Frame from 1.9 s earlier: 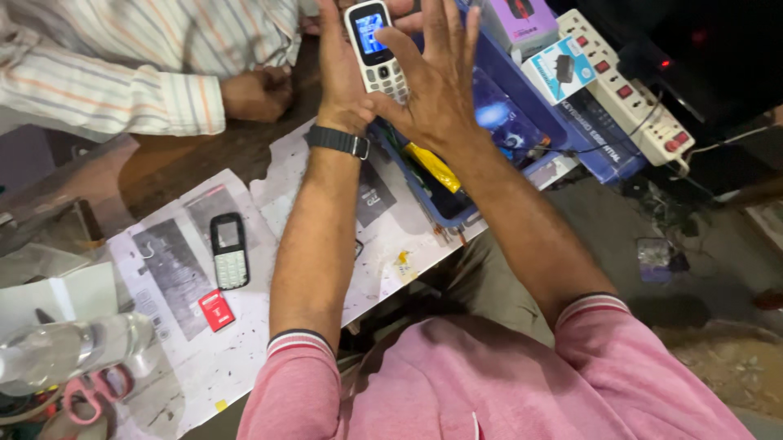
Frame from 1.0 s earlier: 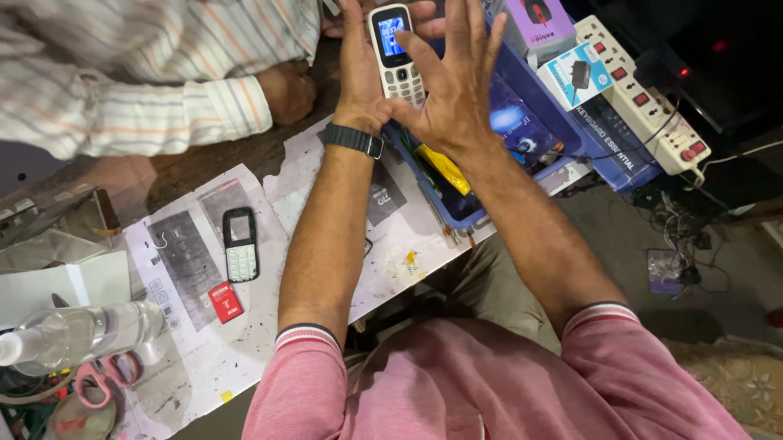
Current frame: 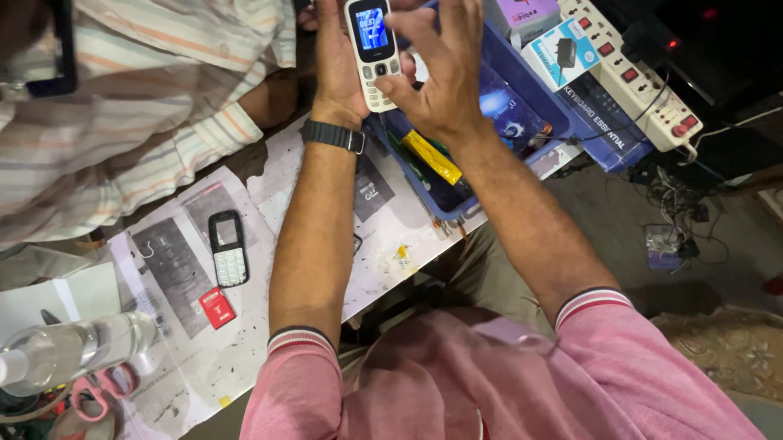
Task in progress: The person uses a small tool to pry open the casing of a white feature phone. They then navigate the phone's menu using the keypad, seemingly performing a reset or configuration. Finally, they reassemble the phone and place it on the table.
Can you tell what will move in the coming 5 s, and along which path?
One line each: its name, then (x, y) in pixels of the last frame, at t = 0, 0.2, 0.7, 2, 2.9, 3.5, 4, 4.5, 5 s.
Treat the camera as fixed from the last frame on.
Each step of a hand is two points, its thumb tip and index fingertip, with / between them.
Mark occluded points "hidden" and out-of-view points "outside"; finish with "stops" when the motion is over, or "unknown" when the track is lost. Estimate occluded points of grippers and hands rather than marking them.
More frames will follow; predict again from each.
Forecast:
white feature phone: (376, 54) (376, 56) (378, 60) (373, 53) (355, 41) (352, 39) (363, 49) stops
black charging cable: (385, 125) (385, 125) (385, 125) (385, 125) (384, 92) (403, 88) (398, 96) (369, 120) (369, 120)
left hand: outside/(389, 6) outside/(377, 9) outside/(389, 13) outside/(393, 5) (300, 4)/(346, 8) (282, 7)/(344, 15) (307, 11)/(350, 17) unknown
right hand: (375, 81)/(402, 8) (378, 79)/(400, 14) (400, 68)/(412, 28) (382, 94)/(385, 37) (372, 98)/(397, 87) (382, 88)/(397, 80) (387, 93)/(412, 72) (348, 128)/(358, 47) (395, 89)/(457, 6)

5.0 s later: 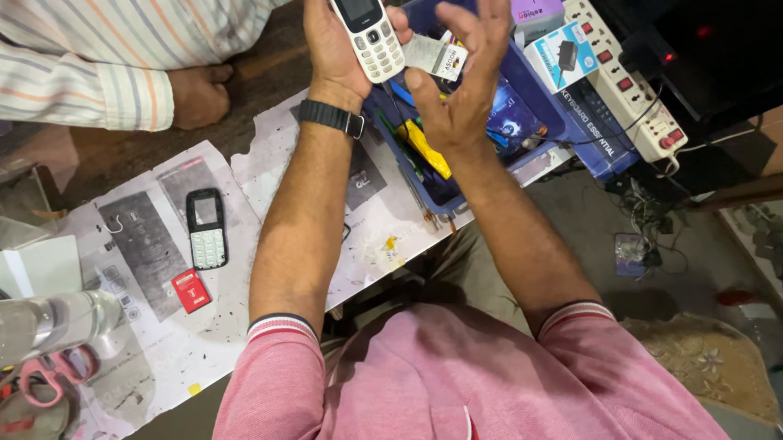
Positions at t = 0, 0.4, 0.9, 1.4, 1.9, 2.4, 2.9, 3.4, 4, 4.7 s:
black charging cable: (390, 93) (390, 93) (390, 93) (390, 93) (405, 79) (393, 89) (393, 89) (393, 89) (393, 89) (403, 77)
left hand: outside outside outside outside outside outside outside outside/(403, 1) outside outside
right hand: (405, 75)/outside (410, 79)/(422, 4) (532, 32)/(449, 16) (433, 71)/(473, 19) (386, 75)/(412, 62) (368, 101)/(398, 52) (365, 103)/(389, 39) (378, 87)/(402, 39) (357, 112)/(383, 37) (383, 74)/(403, 71)

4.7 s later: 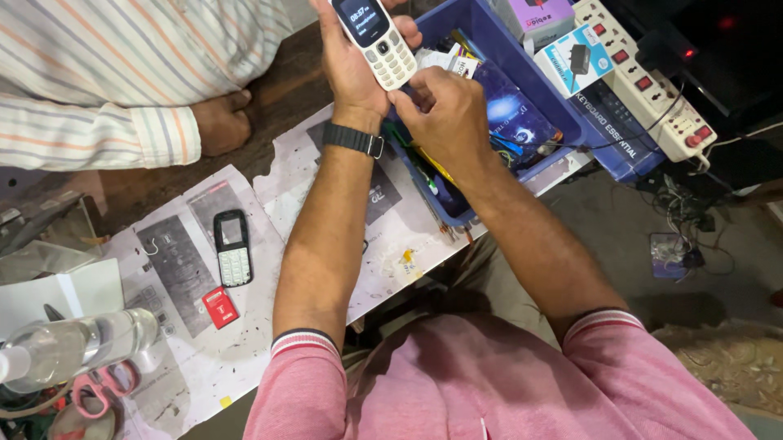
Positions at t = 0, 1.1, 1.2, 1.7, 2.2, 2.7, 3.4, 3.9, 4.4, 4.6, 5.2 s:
white feature phone: (376, 38) (383, 38) (380, 39) (382, 44) (394, 52) (407, 61) (376, 67) (369, 73) (373, 85) (371, 80) (379, 80)
black charging cable: (410, 94) (414, 95) (414, 94) (414, 97) (433, 126) (450, 152) stops
left hand: (311, 5)/(385, 6) (328, 5)/(380, 16) (324, 7)/(374, 17) (333, 6)/(378, 24) unknown
right hand: (392, 91)/(410, 87) (399, 88)/(415, 91) (399, 88)/(415, 92) (400, 92)/(418, 97) (413, 82)/(426, 55) (400, 70)/(396, 66) (396, 70)/(367, 58) (389, 78)/(365, 76) (390, 98)/(365, 82) (389, 112)/(361, 76) (388, 116)/(369, 91)

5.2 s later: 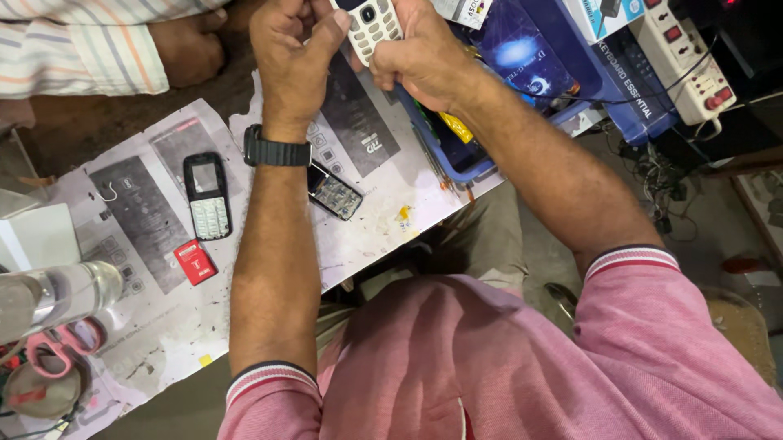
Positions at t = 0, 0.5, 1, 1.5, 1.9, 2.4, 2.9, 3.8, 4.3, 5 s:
left hand: (344, 16)/(334, 27) (340, 17)/outside (339, 19)/outside (340, 18)/outside (340, 23)/outside (344, 25)/outside (338, 20)/outside (328, 4)/(336, 9) outside outside
right hand: (376, 63)/(355, 28) (385, 16)/outside (384, 19)/(351, 12) (386, 19)/(348, 8) (384, 23)/(351, 23) (384, 22)/(354, 24) (383, 29)/(349, 17) (378, 33)/(348, 21) (367, 34)/(349, 17) (369, 38)/(348, 13)

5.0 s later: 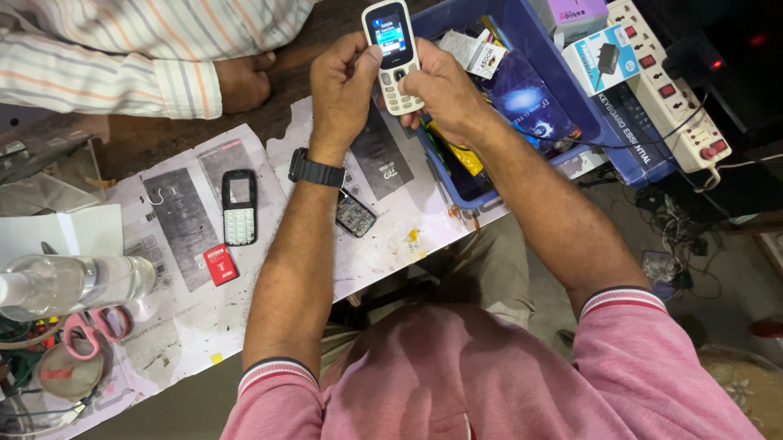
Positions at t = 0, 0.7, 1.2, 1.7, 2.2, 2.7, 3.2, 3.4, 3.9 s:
white feature phone: (395, 59) (394, 57) (396, 66) (398, 67) (394, 54) (396, 52) (425, 26) (448, 8) (445, 6)
left hand: (375, 50)/(383, 45) (376, 49)/(385, 45) (373, 61)/(382, 51) (385, 81)/(388, 52) (385, 76)/(384, 41) (356, 54)/(381, 36) (392, 62)/(350, 39) (345, 88)/(277, 63) (389, 117)/(302, 80)
right hand: (403, 84)/(388, 64) (405, 83)/(387, 63) (418, 74)/(389, 61) (411, 79)/(389, 65) (404, 78)/(385, 59) (408, 78)/(387, 61) (420, 51)/(414, 27) (430, 39)/(434, 15) (442, 41)/(439, 2)

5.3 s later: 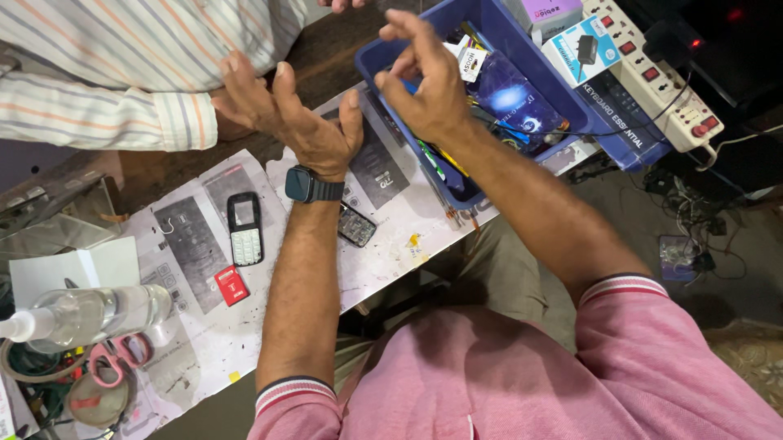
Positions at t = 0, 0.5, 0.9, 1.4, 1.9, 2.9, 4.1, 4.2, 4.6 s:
white feature phone: hidden hidden hidden hidden hidden hidden (372, 66) (368, 49) (369, 65)
black phone front casing with white keypad: (245, 229) (245, 229) (245, 229) (245, 229) (236, 235) (253, 257) stops
red phone battery: (231, 285) (231, 285) (231, 285) (231, 285) (224, 283) (198, 306) stops
black phone body without its cover: (352, 222) (352, 222) (352, 222) (331, 208) (316, 191) (319, 209) (343, 229) stops
left hand: (350, 93)/(283, 68) (209, 214)/(73, 206) (185, 314)/(102, 311) (232, 319)/(206, 326) (234, 309)/(195, 299) (223, 314)/(201, 314) (360, 64)/(370, 48) (357, 44)/(364, 31) (349, 60)/(347, 75)
right hand: (384, 80)/(397, 13) (371, 63)/(430, 2) unknown

